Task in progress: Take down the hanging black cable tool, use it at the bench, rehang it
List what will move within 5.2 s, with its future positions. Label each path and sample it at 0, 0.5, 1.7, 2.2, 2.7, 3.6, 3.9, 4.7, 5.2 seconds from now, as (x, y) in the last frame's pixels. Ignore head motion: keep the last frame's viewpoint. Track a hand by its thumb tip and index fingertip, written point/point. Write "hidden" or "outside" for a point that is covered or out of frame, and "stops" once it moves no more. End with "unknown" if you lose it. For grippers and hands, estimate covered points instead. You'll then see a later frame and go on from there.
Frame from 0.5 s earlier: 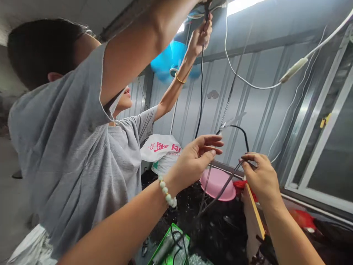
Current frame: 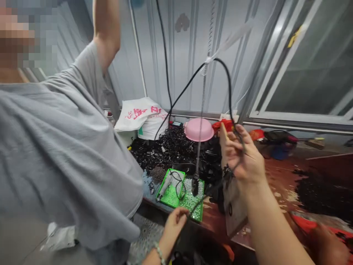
black electric screwdriver: (195, 185) (195, 185) (185, 190) (181, 193) (174, 182) (180, 183) (179, 183) (179, 181) (185, 187)
black power cable: (230, 103) (219, 118) (221, 147) (206, 97) (197, 113) (203, 132) (206, 128) (207, 130) (208, 116)
long metal spring: (206, 74) (206, 74) (206, 74) (206, 74) (206, 74) (191, 108) (199, 109) (198, 111) (190, 95)
left hand: (187, 217)/(188, 215) outside (179, 169)/(182, 176) (181, 175)/(179, 177) (178, 187)/(178, 180) (182, 190)/(180, 181) (181, 191)/(175, 178) (182, 186)/(180, 182) (187, 192)/(186, 186)
right hand: (231, 142)/(234, 128) (219, 192)/(215, 183) (214, 177)/(217, 176) (207, 174)/(205, 166) (180, 170)/(176, 171) (188, 168)/(187, 169) (192, 163)/(189, 160) (191, 167)/(182, 168) (199, 169)/(189, 173)

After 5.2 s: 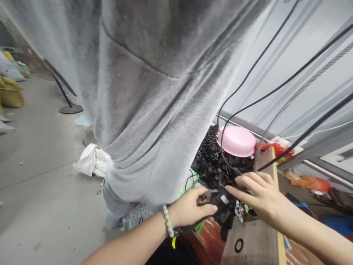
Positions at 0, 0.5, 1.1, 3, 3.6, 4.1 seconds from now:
black electric screwdriver: (214, 201) (198, 231) (202, 223) (114, 238) (145, 214) (155, 214)
black power cable: (303, 138) (308, 107) (301, 154) (217, 97) stops
long metal spring: (292, 96) (272, 99) (316, 120) hidden hidden hidden
left hand: (217, 209)/(215, 200) (219, 200)/(221, 202) (215, 198)/(216, 203) (133, 189)/(135, 194) (159, 197)/(159, 200) (172, 185)/(166, 190)
right hand: (245, 194)/(226, 189) (234, 198)/(220, 196) (227, 183)/(221, 182) (170, 201)/(169, 195) (168, 187)/(166, 189) (177, 187)/(176, 185)

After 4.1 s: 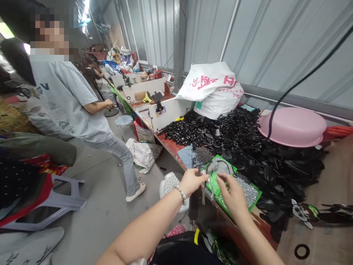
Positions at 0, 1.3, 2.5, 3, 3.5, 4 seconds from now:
black electric screwdriver: (196, 200) (203, 194) (203, 198) (203, 203) (199, 198) (192, 201)
left hand: (210, 175)/(204, 179) (211, 168)/(202, 175) (210, 168)/(201, 175) (211, 169)/(201, 176) (205, 166)/(196, 172) (201, 171)/(193, 177)
right hand: (216, 177)/(213, 175) (250, 188)/(244, 183) (233, 226)/(239, 237) (226, 168)/(222, 174) (211, 181)/(207, 176) (198, 177)/(195, 168)

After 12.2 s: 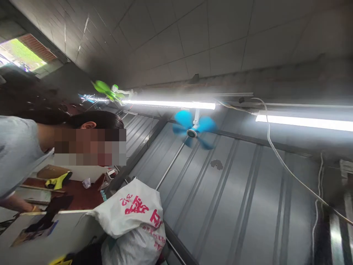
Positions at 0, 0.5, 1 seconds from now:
black power cable: hidden (237, 216) (223, 173)

